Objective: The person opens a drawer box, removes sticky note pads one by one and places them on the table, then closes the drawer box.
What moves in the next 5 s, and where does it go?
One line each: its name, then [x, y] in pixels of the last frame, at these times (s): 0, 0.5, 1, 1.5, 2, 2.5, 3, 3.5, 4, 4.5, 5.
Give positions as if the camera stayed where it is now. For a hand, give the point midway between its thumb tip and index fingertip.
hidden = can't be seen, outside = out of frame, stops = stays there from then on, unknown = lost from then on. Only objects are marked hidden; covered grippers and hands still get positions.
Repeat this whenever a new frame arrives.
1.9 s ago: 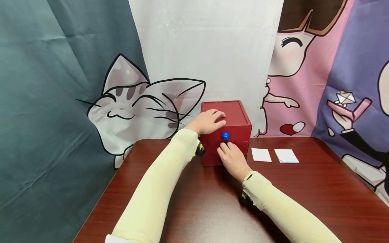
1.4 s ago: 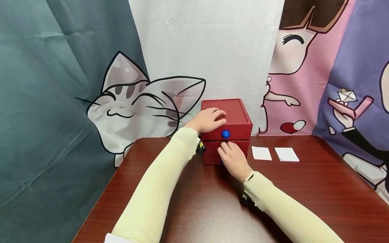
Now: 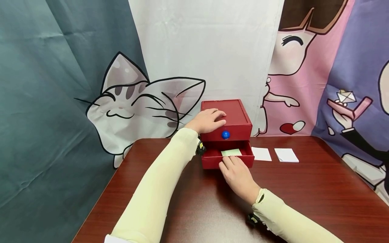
pale green sticky note pad: [232, 153] [232, 153] [232, 153] [232, 153] [231, 157] [230, 155] [231, 151] [232, 148] [247, 139] [265, 150] [263, 162]
right hand: [224, 166] [225, 170] [223, 174] [227, 158] [230, 160] [231, 159] [234, 155] [236, 150] [254, 138] [271, 151] [268, 165]

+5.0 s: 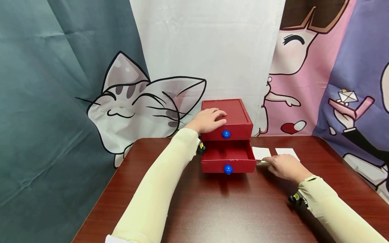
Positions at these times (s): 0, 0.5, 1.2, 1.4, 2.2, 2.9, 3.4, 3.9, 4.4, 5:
red drawer with blue knob: [228, 162] [228, 162] [228, 162] [228, 162] [228, 162] [229, 162] [228, 159] [227, 154] [227, 150] [226, 147]
pale green sticky note pad: [264, 162] [265, 171] [266, 173] stops
right hand: [269, 165] [267, 176] [266, 180] [264, 176] [234, 164] [222, 172] [222, 169] [221, 163] [221, 157] [220, 152]

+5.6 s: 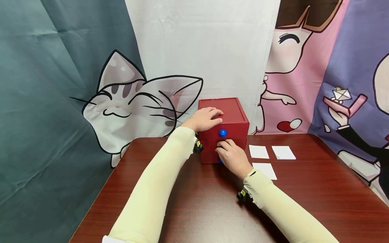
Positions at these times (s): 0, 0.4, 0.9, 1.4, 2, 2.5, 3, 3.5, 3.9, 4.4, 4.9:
red drawer with blue knob: [222, 158] [222, 158] [222, 158] [221, 158] [222, 162] [223, 165] [224, 168] [225, 171] stops
right hand: [216, 152] [220, 158] [219, 162] [220, 162] [221, 167] [221, 168] [222, 173] [222, 176] [218, 167] [214, 169] [215, 171]

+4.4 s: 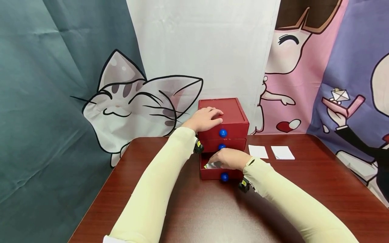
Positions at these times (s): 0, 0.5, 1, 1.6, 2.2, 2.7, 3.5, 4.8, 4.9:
white and lime sticky note pad: [214, 165] [215, 168] [215, 168] [217, 165] [236, 159] [271, 159] [289, 170] [292, 171] [292, 171]
right hand: [214, 169] [214, 171] [218, 170] [224, 166] [243, 160] [278, 161] [293, 179] [222, 185] [221, 186]

